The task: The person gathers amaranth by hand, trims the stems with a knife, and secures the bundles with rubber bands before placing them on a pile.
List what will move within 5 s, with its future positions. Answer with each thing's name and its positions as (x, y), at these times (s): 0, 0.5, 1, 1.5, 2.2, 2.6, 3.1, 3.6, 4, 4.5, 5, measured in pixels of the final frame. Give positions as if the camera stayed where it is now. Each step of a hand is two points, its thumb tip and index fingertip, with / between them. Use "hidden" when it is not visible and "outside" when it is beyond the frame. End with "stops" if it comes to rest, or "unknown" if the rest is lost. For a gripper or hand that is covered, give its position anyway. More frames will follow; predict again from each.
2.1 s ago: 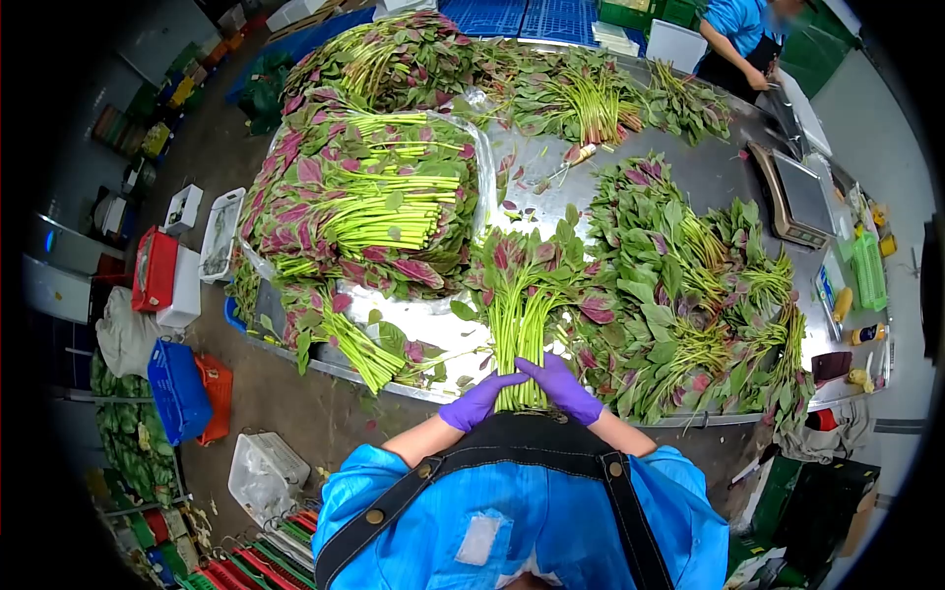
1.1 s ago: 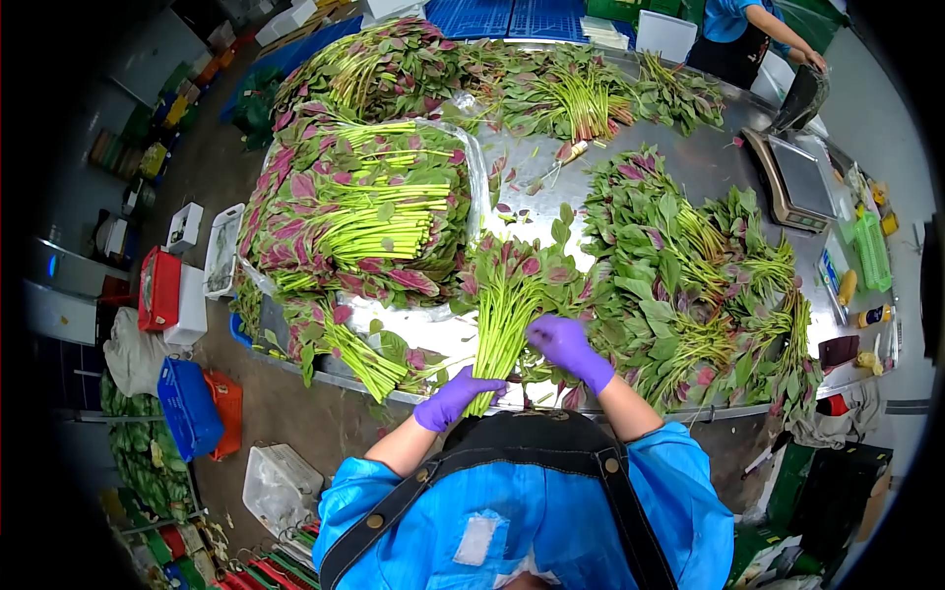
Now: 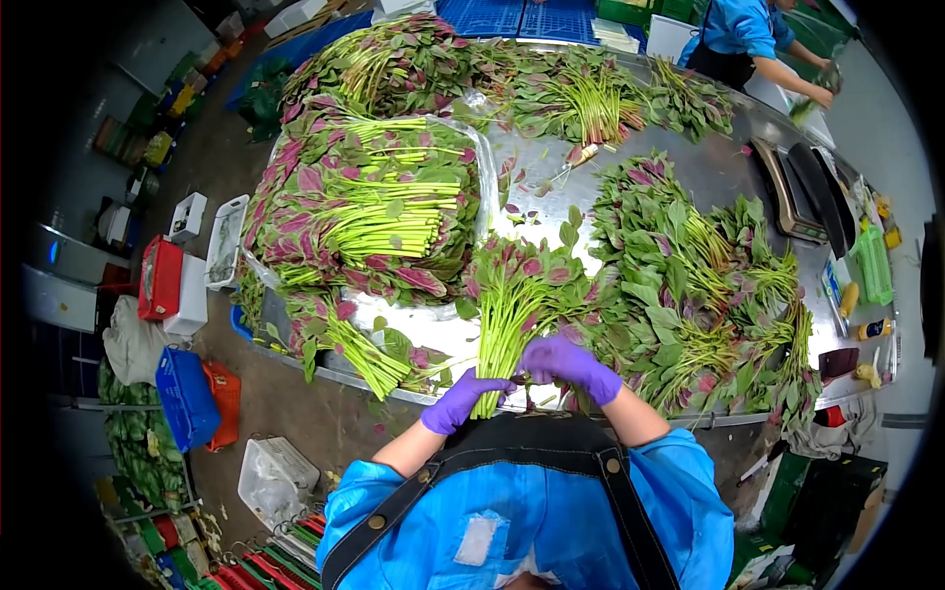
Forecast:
right hand: (525, 362)/(521, 366) (533, 320)/(537, 317) (533, 331)/(536, 315) (533, 328)/(535, 325) (520, 379)/(523, 379) (535, 400)/(535, 399) (539, 319)/(539, 309) (548, 383)/(537, 379) (540, 308)/(543, 288) (562, 400)/(557, 399) (536, 329)/(537, 321)

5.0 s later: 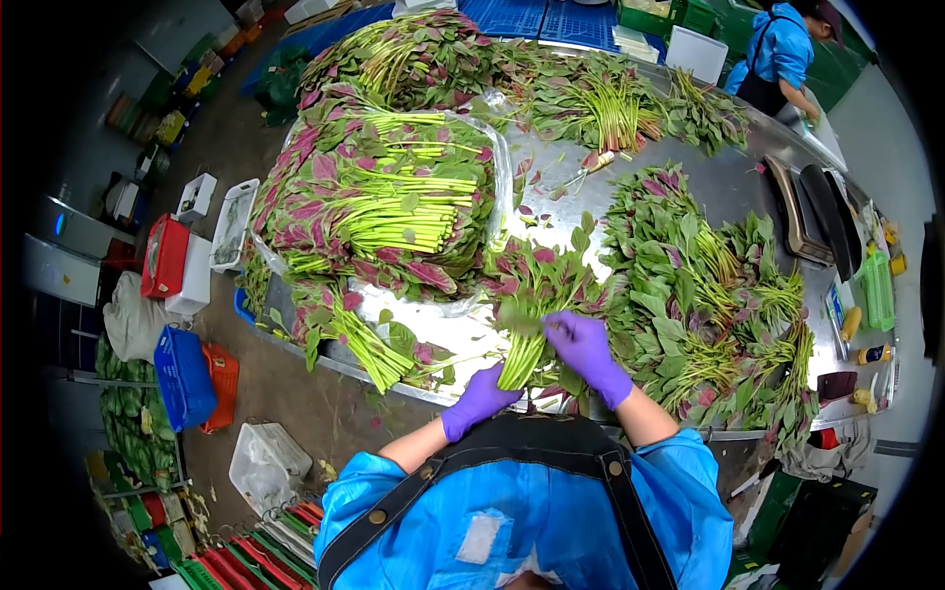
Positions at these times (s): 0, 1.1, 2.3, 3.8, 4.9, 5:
amaranth bunch with green stems and purple-green leaves: (534, 313) (549, 306) (532, 308) (659, 138) (682, 185) (682, 185)
left hand: (521, 393)/(518, 373) (520, 393)/(525, 358) (528, 379)/(531, 364) (642, 323)/(629, 263) (375, 347)/(344, 341) (363, 346)/(349, 335)
right hand: (544, 332)/(546, 325) (546, 323)/(565, 326) (544, 342)/(546, 337) (667, 179)/(670, 162) (561, 277)/(545, 248) (527, 308)/(513, 281)

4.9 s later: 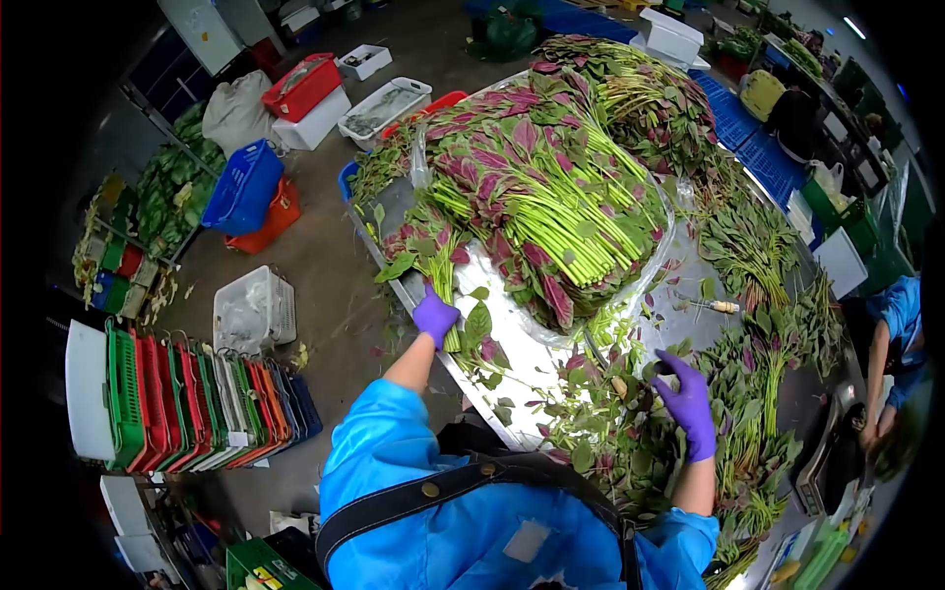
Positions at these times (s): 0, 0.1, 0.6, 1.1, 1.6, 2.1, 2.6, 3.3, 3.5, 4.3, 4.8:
amaranth bunch with green stems and purple-green leaves: (436, 265) (432, 271) (507, 325) (579, 361) (581, 405) (547, 420) (530, 384) (536, 386) (544, 385) (541, 410) (541, 394)
left hand: (452, 311)/(429, 285) (448, 304)/(440, 285) (502, 394)/(521, 380) (490, 452)/(503, 447) (534, 399)/(585, 362) (494, 435)/(523, 432) (503, 402)/(523, 402) (486, 412)/(524, 393) (497, 421)/(532, 396) (493, 427)/(526, 409) (465, 415)/(506, 396)
right hand: (655, 382)/(661, 351) (616, 387)/(621, 358) (512, 415)/(515, 400) (608, 448)/(618, 413) (591, 477)/(596, 445) (625, 453)/(618, 432) (603, 424)/(613, 400) (636, 402)/(642, 401) (561, 403)/(592, 372) (647, 398)/(655, 392) (659, 424)/(670, 408)

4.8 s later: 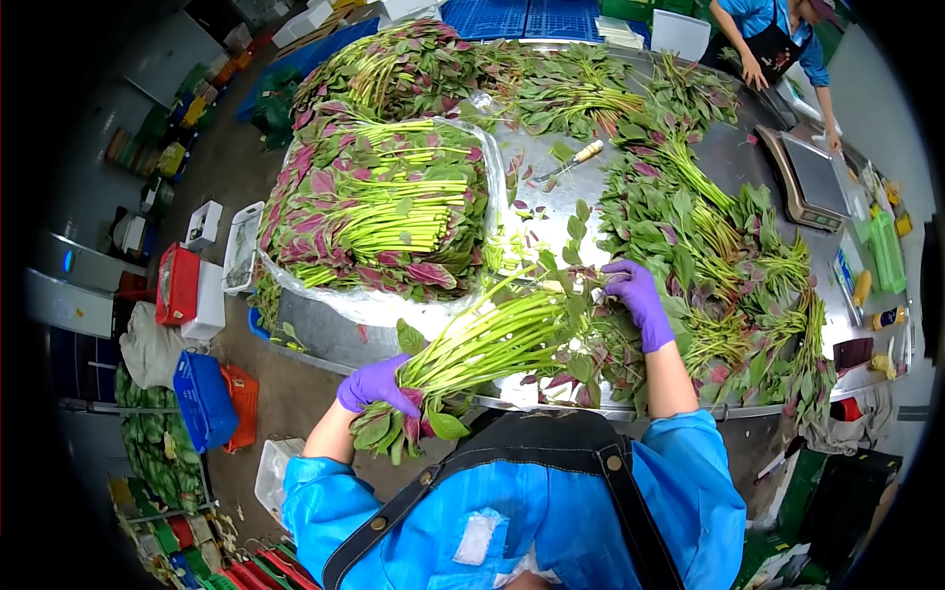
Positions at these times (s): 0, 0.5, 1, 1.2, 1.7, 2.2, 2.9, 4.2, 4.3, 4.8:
amaranth bunch with green stems and purple-green leaves: (461, 354) (435, 357) (456, 318) (462, 332) hidden hidden (480, 345) (512, 388) (506, 388) (487, 317)
left hand: (421, 418)/(443, 378) (396, 413)/(425, 366) (420, 388)/(445, 346) (425, 392)/(453, 349) unknown
right hand: (601, 288)/(599, 267) (595, 327)/(582, 321) (458, 358)/(452, 319) (511, 339)/(505, 322) (502, 345)/(480, 312) (610, 335)/(605, 309) (616, 310)/(603, 302) (522, 357)/(493, 370) (554, 362)/(532, 372) (570, 345)/(550, 312)

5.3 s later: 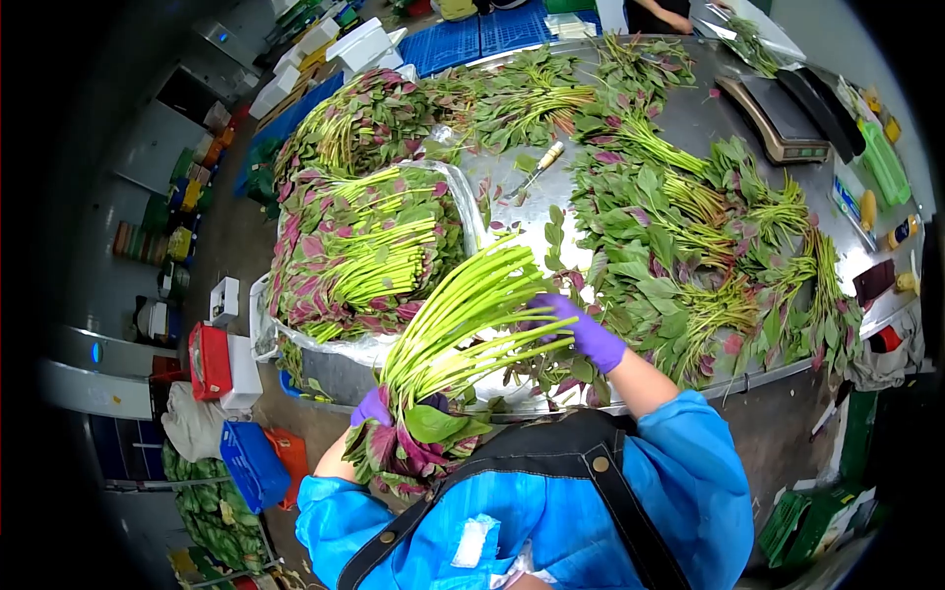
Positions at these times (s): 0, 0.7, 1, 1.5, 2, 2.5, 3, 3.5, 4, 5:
amaranth bunch with green stems and purple-green leaves: (440, 342) (451, 349) (438, 345) (500, 385) (570, 136) (644, 130) (611, 137) (611, 137) hidden hidden
amaranth bunch with green stems and purple-green leaves: hidden hidden hidden hidden hidden hidden (402, 281) (402, 281) (380, 265) (375, 293)
left hand: (414, 440)/(447, 387) (420, 436)/(451, 386) (416, 438)/(445, 386) (442, 421)/(481, 405) (469, 222)/(456, 192) (516, 343)/(525, 333) (458, 328)/(464, 313) (370, 325)/(377, 310) (344, 318)/(349, 302) (341, 337)/(336, 308)
right hand: (532, 316)/(520, 318) (470, 364)/(458, 346) (575, 321)/(566, 302) (547, 384)/(508, 390) (645, 176)/(624, 158) (689, 165)/(686, 152) (448, 225)/(428, 199) (388, 301)/(354, 254) (354, 268)/(331, 236) (330, 312)/(318, 279)

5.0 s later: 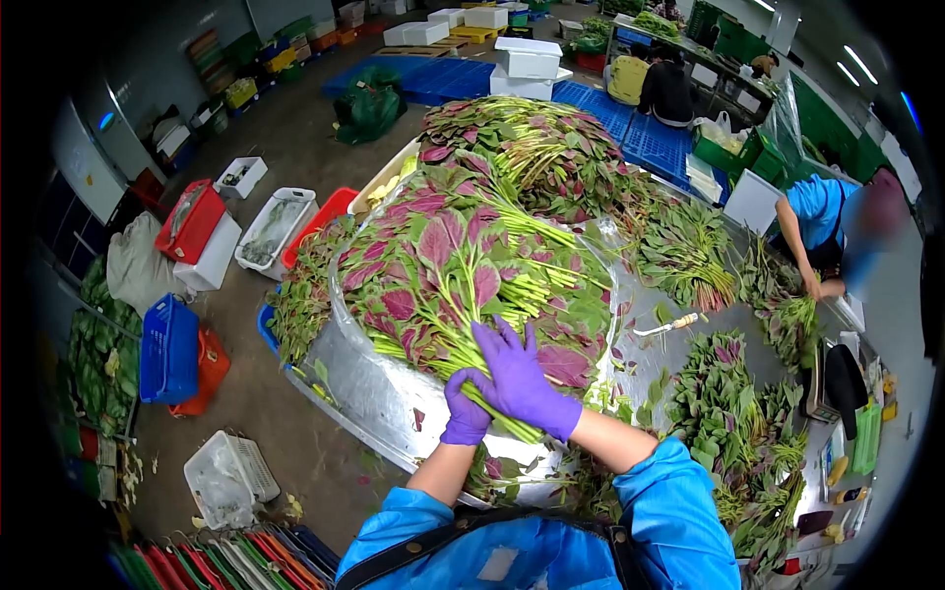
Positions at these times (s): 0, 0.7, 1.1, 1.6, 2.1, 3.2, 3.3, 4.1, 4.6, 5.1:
amaranth bunch with green stems and purple-green leaves: (461, 332) (476, 460) (489, 465) (501, 453) (499, 471) (490, 463) (488, 466) (482, 472) stops
curved knife with pale wooden handle: (610, 434) (610, 434) (610, 434) (616, 434) (615, 470) (628, 486) stops
left hand: (449, 391)/(472, 362) (517, 489)/(533, 480) (537, 523)/(547, 485) (563, 501)/(590, 461) (570, 497)/(585, 472) (511, 522)/(523, 507) (511, 511)/(531, 501) (514, 522)/(529, 500) (516, 520)/(528, 502) (509, 530)/(521, 511)
right hand: (474, 370)/(482, 322) (556, 510)/(537, 515) (566, 511)/(545, 510) (613, 443)/(622, 432) (616, 484)/(627, 466) (542, 521)/(525, 522) (532, 534)/(518, 524) (568, 474)/(571, 459) (547, 504)/(537, 497) (550, 481)/(553, 467)

